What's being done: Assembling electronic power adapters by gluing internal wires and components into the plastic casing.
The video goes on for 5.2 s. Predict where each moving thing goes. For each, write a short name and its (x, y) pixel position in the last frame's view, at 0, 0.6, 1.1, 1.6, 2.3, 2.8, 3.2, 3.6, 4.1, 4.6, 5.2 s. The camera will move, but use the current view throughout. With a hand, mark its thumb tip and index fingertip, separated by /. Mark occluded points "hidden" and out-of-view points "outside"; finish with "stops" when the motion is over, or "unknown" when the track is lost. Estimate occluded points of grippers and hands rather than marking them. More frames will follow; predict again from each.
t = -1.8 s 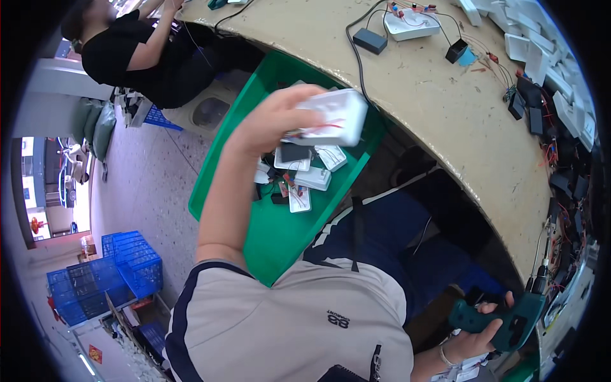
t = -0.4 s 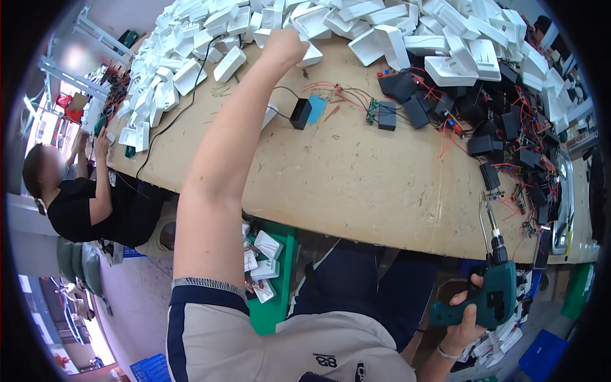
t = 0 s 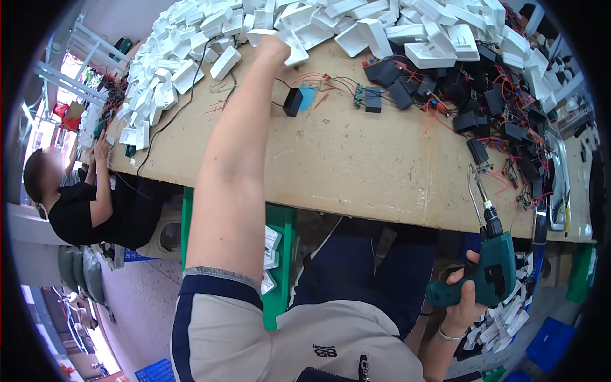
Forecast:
green soldering gun: (495, 267) (498, 279) (496, 273) (500, 270) (493, 252) (479, 222) (483, 239) (478, 271) (456, 278) (455, 274) (451, 263)
white plastic casing: (290, 48) (391, 164) (388, 163) (388, 163) (388, 163) (388, 163) (388, 163) (388, 163) (392, 159) stops
circuit board with red wires and black box: (247, 92) (247, 92) (250, 88) (253, 87) (372, 168) (399, 185) (385, 185) (387, 171) (394, 159) stops
left hand: (286, 47)/(279, 46) (387, 156)/(391, 141) (229, 93)/(235, 96) (233, 87)/(241, 91) (360, 168)/(365, 159) (387, 190)/(390, 186) (385, 189)/(389, 182) (387, 173)/(385, 168) (392, 164)/(388, 161) stops
right hand: (471, 280)/(490, 252) (474, 289)/(494, 260) (473, 284)/(491, 257) (477, 279)/(493, 253) (471, 275)/(483, 235) (464, 245)/(466, 206) (466, 261)/(475, 220) (448, 290)/(467, 251) (423, 292)/(446, 261) (418, 289)/(445, 257) (413, 279)/(441, 246)

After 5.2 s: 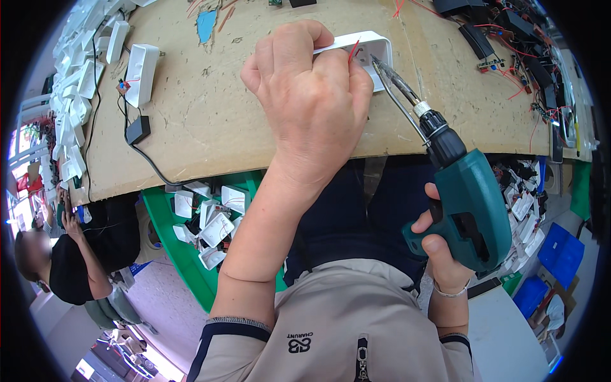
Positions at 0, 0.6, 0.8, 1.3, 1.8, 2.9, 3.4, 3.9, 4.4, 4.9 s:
green soldering gun: (471, 206) (464, 193) (464, 192) (463, 190) (464, 191) (470, 202) (497, 222) (501, 222) stops
white plastic casing: (347, 59) (346, 59) (346, 60) (346, 59) (347, 59) (347, 60) (344, 62) (340, 71) stops
circuit board with red wires and black box: (352, 54) (353, 55) (354, 55) (353, 54) (355, 54) (355, 53) (358, 58) (365, 73) (365, 74) (349, 80)
left hand: (350, 66)/(340, 67) (350, 66)/(340, 65) (349, 66)/(341, 65) (349, 66)/(341, 65) (350, 65)/(341, 64) (350, 66)/(342, 64) (348, 72)/(341, 64) (346, 96)/(362, 73) (340, 91)/(357, 75) (331, 83)/(342, 78)
right hand: (421, 239)/(451, 179) (416, 228)/(445, 171) (415, 229)/(444, 171) (416, 224)/(430, 193) (419, 222)/(432, 198) (418, 234)/(450, 183) (448, 247)/(474, 188) (454, 247)/(483, 187) (455, 248)/(485, 189) (457, 253)/(482, 191)

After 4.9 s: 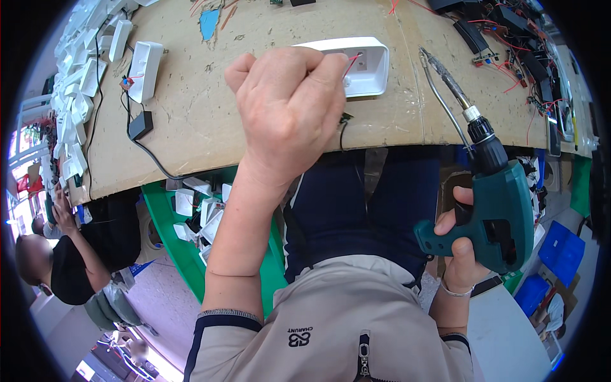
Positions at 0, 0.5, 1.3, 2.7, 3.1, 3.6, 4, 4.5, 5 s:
green soldering gun: (500, 213) (500, 222) (460, 234) (452, 206) (453, 204) (457, 208) (460, 210) (493, 238) (513, 241)
white plastic casing: (339, 66) (339, 66) (348, 69) (347, 72) (346, 72) (339, 74) (343, 73) (350, 73) (258, 187)
circuit board with red wires and black box: (347, 73) (339, 78) (352, 75) (357, 72) (358, 71) (353, 71) (356, 71) (360, 73) (255, 205)
left hand: (330, 76)/(340, 70) (337, 70)/(336, 63) (369, 59)/(363, 56) (366, 60)/(362, 59) (365, 61)/(361, 60) (361, 62)/(356, 61) (363, 62)/(358, 62) (355, 73)/(353, 68) (256, 193)/(253, 184)
right hand: (458, 240)/(481, 181) (456, 249)/(479, 190) (409, 267)/(435, 212) (403, 240)/(425, 202) (401, 240)/(425, 202) (408, 241)/(444, 185) (412, 245)/(444, 187) (443, 272)/(461, 209) (481, 273)/(497, 208)

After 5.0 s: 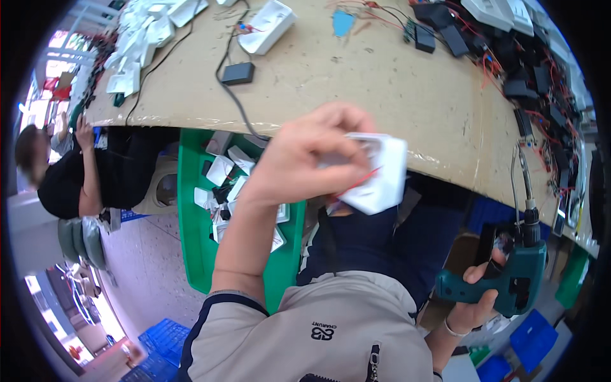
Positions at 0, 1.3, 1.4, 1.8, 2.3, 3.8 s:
green soldering gun: (519, 276) (537, 239) (536, 241) (535, 266) (533, 264) (536, 231)
white plastic casing: hidden outside (361, 9) (457, 115) (456, 121) (456, 121)
circuit board with red wires and black box: (410, 32) (410, 32) (410, 32) (410, 32) (410, 32) outside
brown circuit board with wires and black box: (370, 5) (370, 5) (370, 5) (370, 5) (355, 5) hidden
left hand: (356, 178)/(359, 169) outside (333, 5)/outside (447, 95)/(455, 72) outside unknown
right hand: (494, 295)/(510, 252) (514, 252)/(522, 219) (514, 257)/(525, 223) (513, 278)/(529, 244) (515, 275)/(527, 244) (519, 259)/(518, 210)

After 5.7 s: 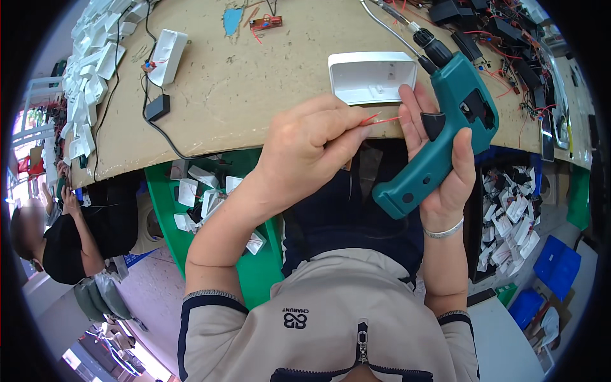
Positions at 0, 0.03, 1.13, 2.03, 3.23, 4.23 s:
green soldering gun: (465, 103) (467, 107) (489, 235) (480, 206) (480, 194) (482, 200)
white plastic casing: (372, 77) (372, 77) (383, 78) stops
circuit board with red wires and black box: (370, 120) (370, 120) (381, 87) (387, 79) stops
left hand: (363, 132)/(367, 125) (363, 129)/(367, 121) (377, 92)/(371, 89) (385, 85)/(384, 77) (379, 83)/(381, 81) (384, 89)/(383, 84)
right hand: (473, 127)/(437, 83) (476, 131)/(440, 86) (458, 262)/(466, 212) (448, 231)/(461, 187) (446, 221)/(460, 187) (448, 228)/(466, 184)

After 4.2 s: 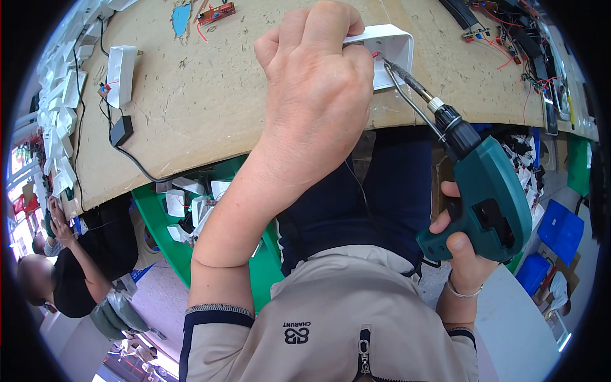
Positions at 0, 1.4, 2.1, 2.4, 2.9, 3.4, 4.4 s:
green soldering gun: (492, 196) (521, 147) (538, 156) (523, 225) (491, 231) (487, 199) (489, 185)
circuit board with red wires and black box: (374, 55) (423, 139) (397, 115) (374, 64) (376, 53) (373, 50) (372, 48)
left hand: (367, 71)/(365, 64) (404, 145)/(411, 129) (381, 130)/(390, 119) (359, 67)/(360, 61) (374, 56)/(374, 52) (370, 57)/(369, 53) (383, 47)/(384, 54)
right hand: (455, 234)/(471, 174) (426, 144)/(468, 98) (460, 154)/(512, 108) (462, 227)/(496, 180) (441, 246)/(464, 198) (441, 223)/(460, 172) (445, 207)/(456, 176)

